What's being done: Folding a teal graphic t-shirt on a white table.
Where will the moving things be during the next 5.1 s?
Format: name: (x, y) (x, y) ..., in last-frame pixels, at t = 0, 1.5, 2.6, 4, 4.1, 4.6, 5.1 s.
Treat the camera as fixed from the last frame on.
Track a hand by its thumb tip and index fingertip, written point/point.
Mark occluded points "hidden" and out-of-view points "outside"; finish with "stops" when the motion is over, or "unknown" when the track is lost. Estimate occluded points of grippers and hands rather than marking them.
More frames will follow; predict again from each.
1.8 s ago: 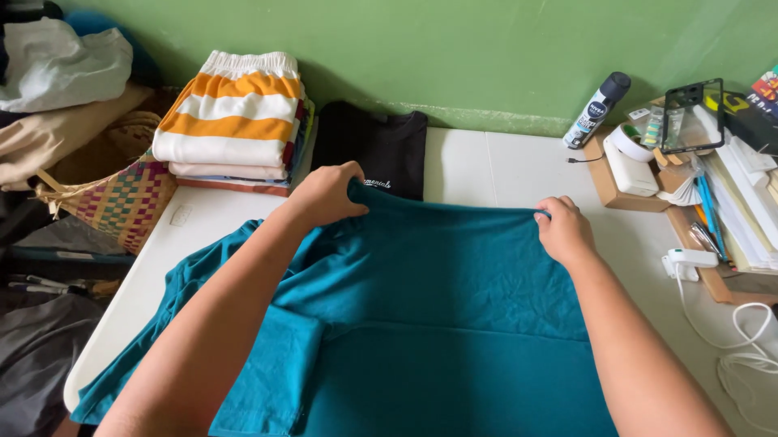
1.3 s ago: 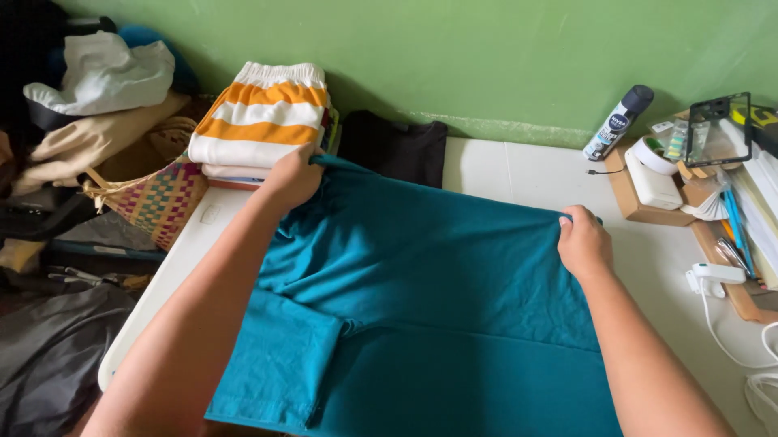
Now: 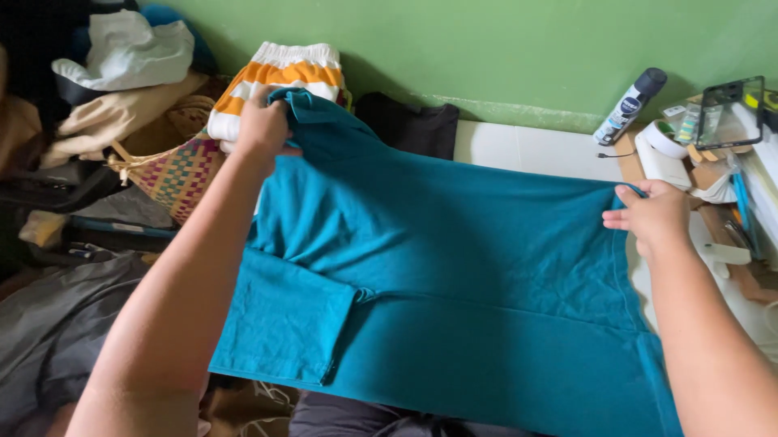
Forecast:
teal t-shirt: (432, 279) (423, 306) (403, 309) (415, 317) (422, 320) (420, 312) (422, 311)
left hand: (290, 105)/(299, 96) (260, 315)/(276, 290) (337, 326)/(371, 313) (329, 324)/(348, 313) (341, 332)/(358, 318) (332, 304)/(354, 286) (324, 296)/(350, 272)
right hand: (621, 188)/(629, 185) (666, 359)/(653, 352) (678, 382)/(666, 371) (694, 366)/(684, 369) (662, 385)/(659, 363) (675, 351)/(672, 337) (724, 319)/(718, 313)

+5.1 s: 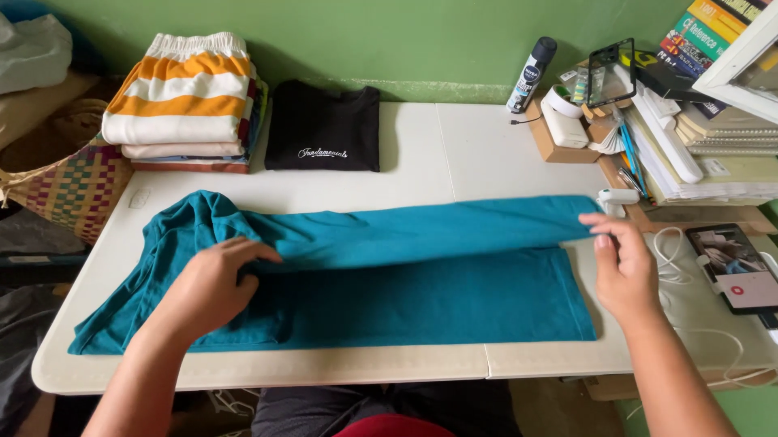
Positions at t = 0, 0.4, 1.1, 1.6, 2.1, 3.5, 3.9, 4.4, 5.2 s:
teal t-shirt: (346, 274) (351, 282) (330, 279) (330, 279) (332, 279) (351, 281) (354, 284) (339, 283) (358, 264)
left hand: (246, 277)/(271, 249) (257, 309)/(289, 292) (403, 275)/(401, 235) (409, 294)/(402, 240) (420, 300)/(439, 269) (317, 231)/(288, 211) (214, 299)/(189, 305) (214, 278)/(220, 286) (158, 200)/(169, 195)
right hand: (602, 235)/(597, 231) (585, 292)/(580, 286) (456, 251)/(463, 218) (514, 227)/(524, 209) (526, 218)/(533, 219) (405, 259)/(421, 217) (355, 273)/(362, 231) (204, 346)/(199, 268) (361, 195)/(353, 204)

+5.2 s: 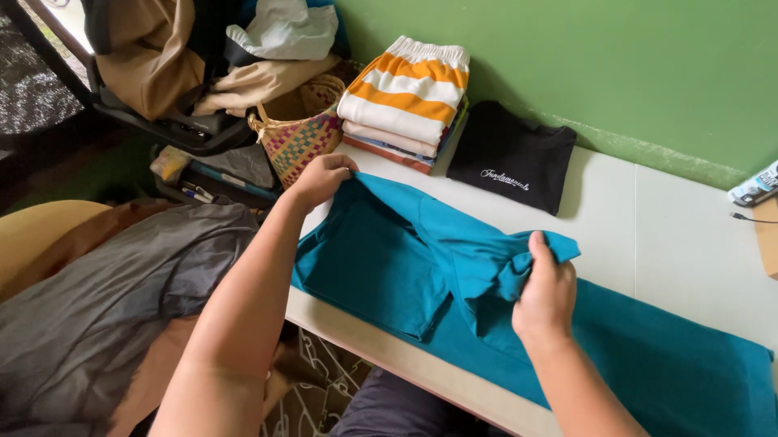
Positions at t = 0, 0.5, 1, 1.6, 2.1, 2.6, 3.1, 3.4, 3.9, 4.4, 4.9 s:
teal t-shirt: (504, 303) (504, 306) (505, 312) (506, 319) (508, 327) (506, 326) (502, 319) (501, 318) (501, 322) (511, 336) (511, 336)
left hand: (349, 174)/(357, 173) (339, 178)/(344, 183) (355, 208)/(344, 223) (373, 258)/(355, 261) (322, 253)/(310, 244) (331, 202)/(318, 210) (335, 180)/(323, 192) (338, 181)/(323, 186) (341, 181)/(322, 188) (344, 179)/(316, 173) (412, 271)/(403, 239)
right hand: (540, 239)/(525, 244) (480, 265)/(484, 247) (470, 293)/(482, 253) (471, 300)/(485, 255) (472, 301)/(486, 256) (470, 302)/(485, 256) (469, 302)/(486, 258) (462, 304)/(487, 256) (601, 345)/(629, 309) (672, 378)/(715, 351) (434, 379)/(438, 357)

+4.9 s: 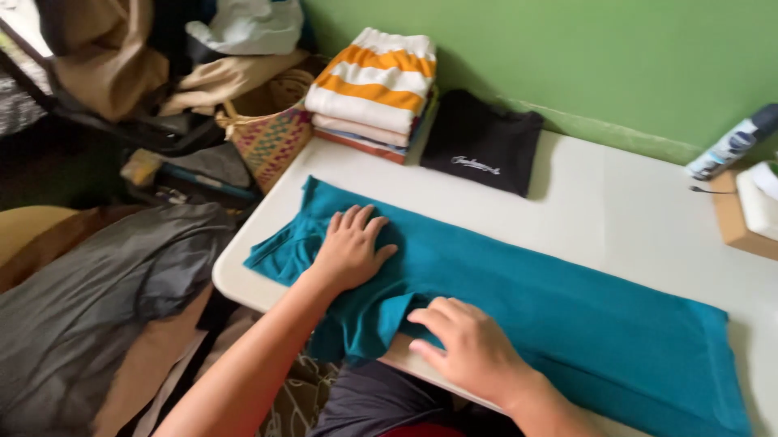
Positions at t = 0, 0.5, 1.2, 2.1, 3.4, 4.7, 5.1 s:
teal t-shirt: (486, 297) (482, 300) (481, 306) (481, 309) (479, 293) (487, 301) (472, 289)
left hand: (392, 247)/(382, 217) (382, 356)/(359, 321) (349, 323)/(329, 320) (297, 366)/(321, 350) (374, 187)/(363, 193) (291, 253)/(301, 252) (332, 241)/(347, 224)
right hand: (415, 343)/(418, 322) (407, 303)/(400, 298) (413, 326)/(403, 307) (442, 338)/(432, 312) (431, 246)/(427, 252) (434, 301)/(440, 310) (403, 257)/(424, 257)

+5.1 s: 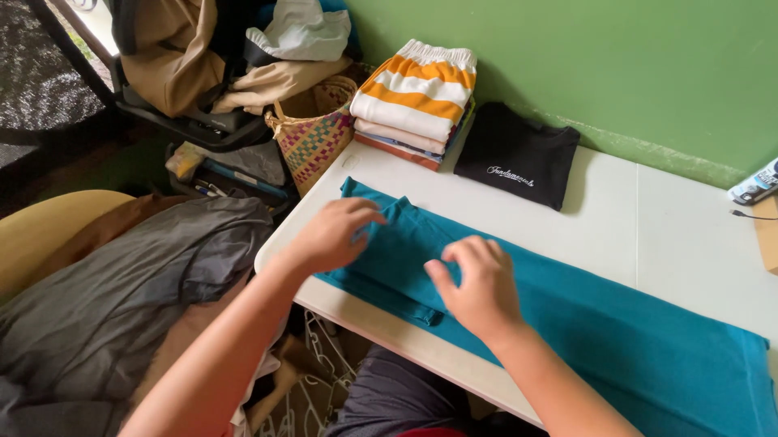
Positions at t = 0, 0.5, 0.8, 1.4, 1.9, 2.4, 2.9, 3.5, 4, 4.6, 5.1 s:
teal t-shirt: (511, 306) (511, 306) (511, 306) (511, 306) (509, 300) (492, 299) (492, 299) (491, 301) (492, 303) (468, 289) (448, 276)
left hand: (365, 240)/(381, 224) (395, 247)/(397, 209) (399, 238)/(401, 202) (468, 334)/(478, 317) (462, 318)/(466, 312) (503, 322)/(496, 306) (540, 355)/(552, 301) (544, 356)/(557, 299) (546, 355)/(557, 299) (565, 280)/(561, 280) (486, 272)/(485, 246)
right hand: (436, 261)/(456, 262) (404, 297)/(424, 242) (417, 285)/(430, 242) (597, 387)/(589, 360) outside (753, 414)/(765, 398) (677, 357)/(723, 337) (719, 394)/outside (740, 388)/(767, 412) (607, 299)/(603, 279) (569, 259)/(575, 266)

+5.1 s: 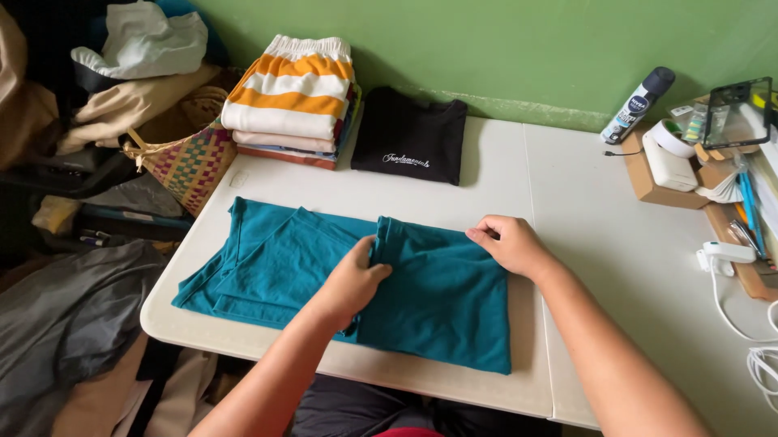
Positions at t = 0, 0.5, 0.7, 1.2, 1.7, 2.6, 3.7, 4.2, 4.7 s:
left hand: (391, 267)/(388, 241) (388, 269)/(368, 238) (377, 272)/(355, 251) (375, 237)/(353, 233) (377, 216)/(362, 230) (494, 242)/(479, 240) (381, 210)/(359, 204) (414, 285)/(409, 243) (412, 274)/(399, 238)
right hand: (469, 233)/(477, 237) (462, 233)/(473, 236) (463, 231)/(473, 235) (460, 233)/(474, 237) (458, 234)/(479, 239) (426, 339)/(421, 298) (444, 271)/(472, 237) (481, 259)/(493, 242) (490, 287)/(500, 282)

